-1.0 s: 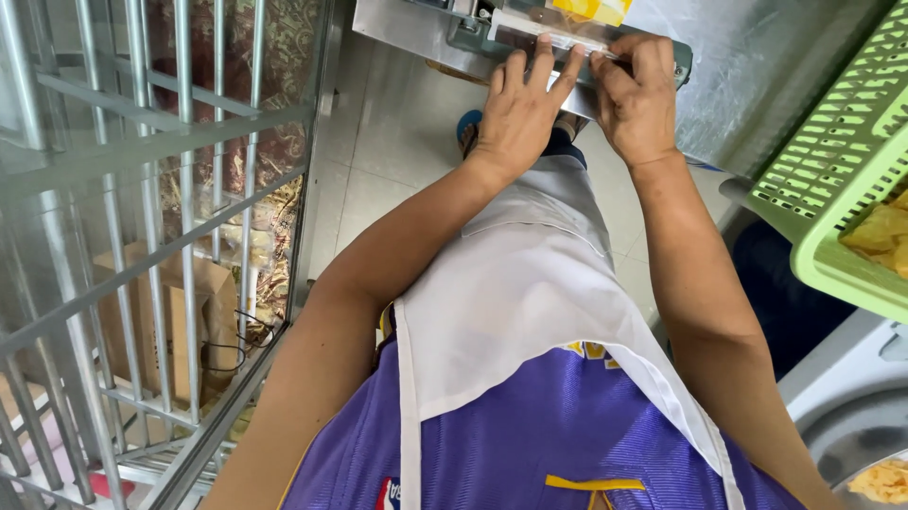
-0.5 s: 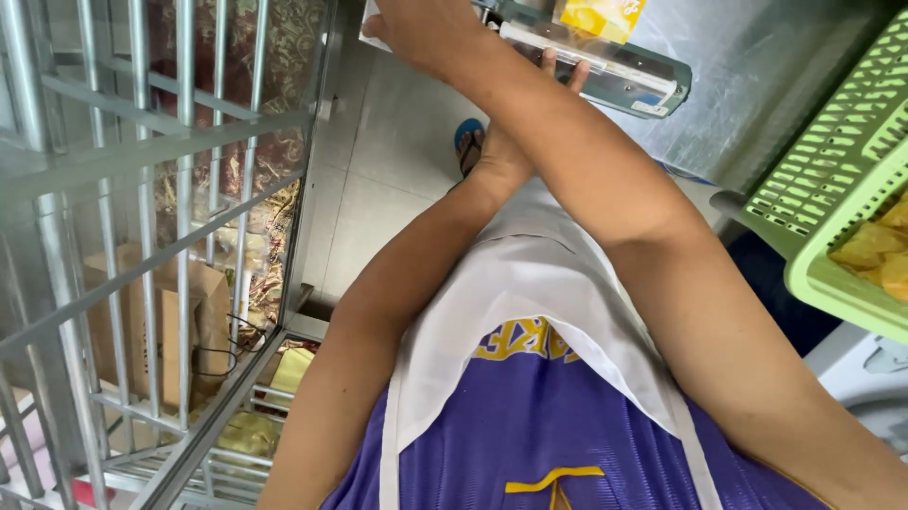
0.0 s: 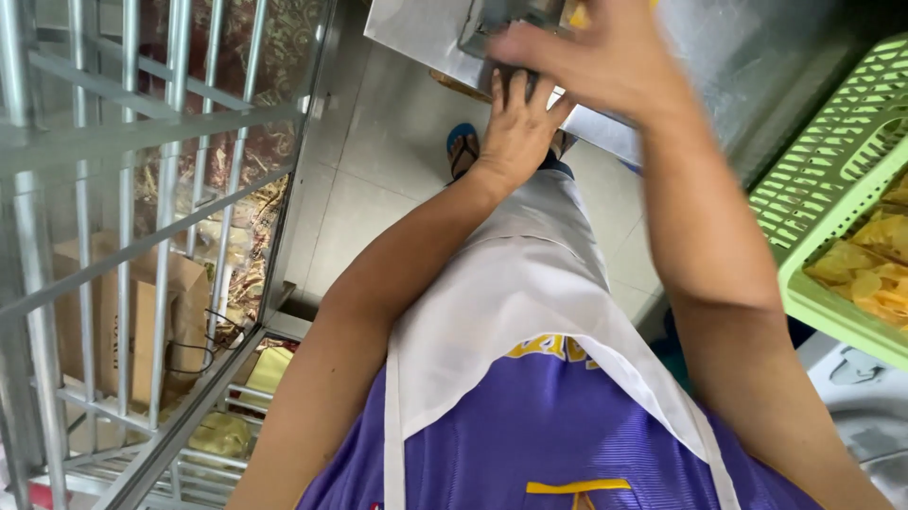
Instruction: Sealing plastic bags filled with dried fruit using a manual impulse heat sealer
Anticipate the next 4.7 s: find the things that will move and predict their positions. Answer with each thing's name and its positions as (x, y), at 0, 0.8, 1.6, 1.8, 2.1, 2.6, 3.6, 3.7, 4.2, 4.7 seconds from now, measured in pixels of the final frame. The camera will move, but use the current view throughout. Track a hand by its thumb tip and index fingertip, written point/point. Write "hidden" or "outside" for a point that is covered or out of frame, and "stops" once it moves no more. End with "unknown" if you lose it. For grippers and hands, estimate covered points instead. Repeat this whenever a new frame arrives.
yellow-labelled bag of dried fruit chips: (579, 14) (613, 27) (615, 19) (614, 20) (613, 20) (614, 20) (607, 4) (610, 1) (619, 13) (622, 21)
grey-blue heat sealer lever arm: (528, 11) (593, 52) (594, 47) (595, 47) (595, 48) (598, 50) outside outside outside outside
left hand: (544, 112)/(570, 90) (530, 118)/(586, 70) (531, 118)/(585, 75) (532, 118)/(586, 76) (535, 118)/(586, 77) (536, 119)/(586, 78) (539, 119)/(545, 90) (537, 120)/(545, 90) (530, 107)/(556, 78) outside
right hand: (500, 33)/(531, 12) (672, 22)/(687, 63) (687, 23)/(679, 61) (689, 25)/(680, 59) (694, 24)/(680, 51) (703, 25)/(686, 52) (386, 10)/(418, 7) (399, 13)/(425, 10) (587, 85)/(596, 68) (605, 71)/(607, 62)

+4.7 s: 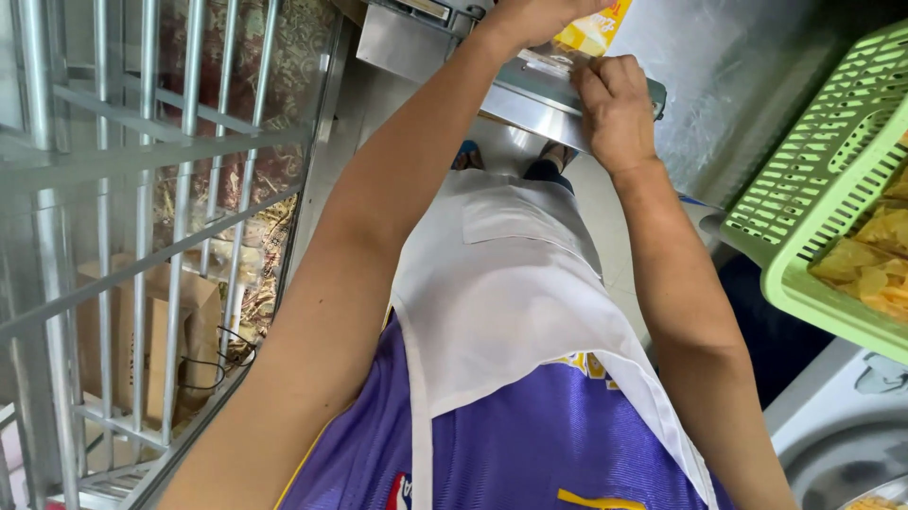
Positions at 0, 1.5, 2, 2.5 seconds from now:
yellow-labelled bag of dried fruit chips: (590, 28) outside hidden hidden
left hand: (610, 3)/outside outside unknown
right hand: (579, 78)/(580, 69) (626, 118)/(623, 114) (568, 124)/(565, 122) (615, 141)/(601, 131)

